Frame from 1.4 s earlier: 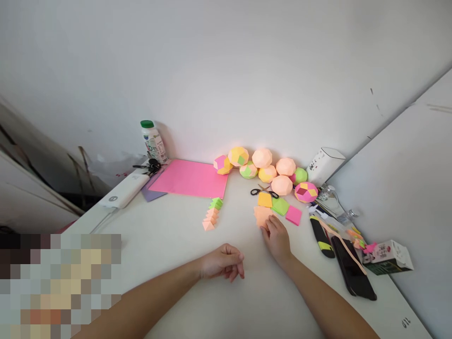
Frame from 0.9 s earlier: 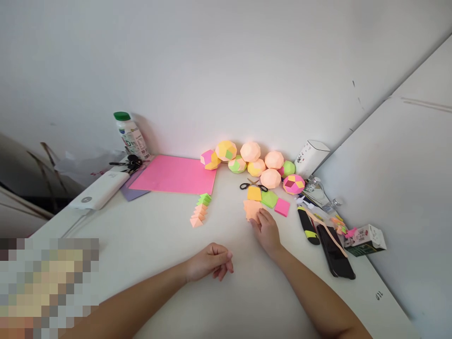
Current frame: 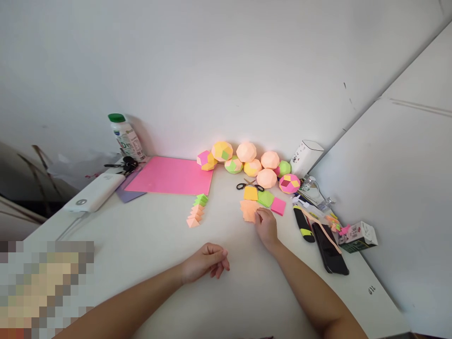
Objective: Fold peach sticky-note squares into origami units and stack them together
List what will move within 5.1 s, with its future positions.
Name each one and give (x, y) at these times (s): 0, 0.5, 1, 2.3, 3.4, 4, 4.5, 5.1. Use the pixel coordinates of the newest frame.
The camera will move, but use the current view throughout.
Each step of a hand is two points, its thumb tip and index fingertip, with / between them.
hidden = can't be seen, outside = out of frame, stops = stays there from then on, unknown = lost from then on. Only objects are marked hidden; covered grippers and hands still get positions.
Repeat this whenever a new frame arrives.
peach sticky-note square: (249, 212) (244, 223) (229, 234) (224, 257) (228, 240) stops
small bunch of peach sticky-note squares: hidden (224, 227) (224, 227) (262, 217) stops
left hand: (228, 250)/(226, 271) (228, 240)/(235, 238) (225, 235)/(232, 240) (228, 246)/(223, 250) (229, 237)/(229, 243) (225, 232)/(225, 242) (231, 241)/(231, 245) (229, 238)/(228, 245)
right hand: (258, 213)/(253, 214) (250, 217)/(251, 225) (235, 227)/(240, 238) (261, 217)/(265, 204) (233, 242)/(237, 250) (232, 244)/(235, 250) (234, 237)/(236, 239) (233, 237)/(234, 242)

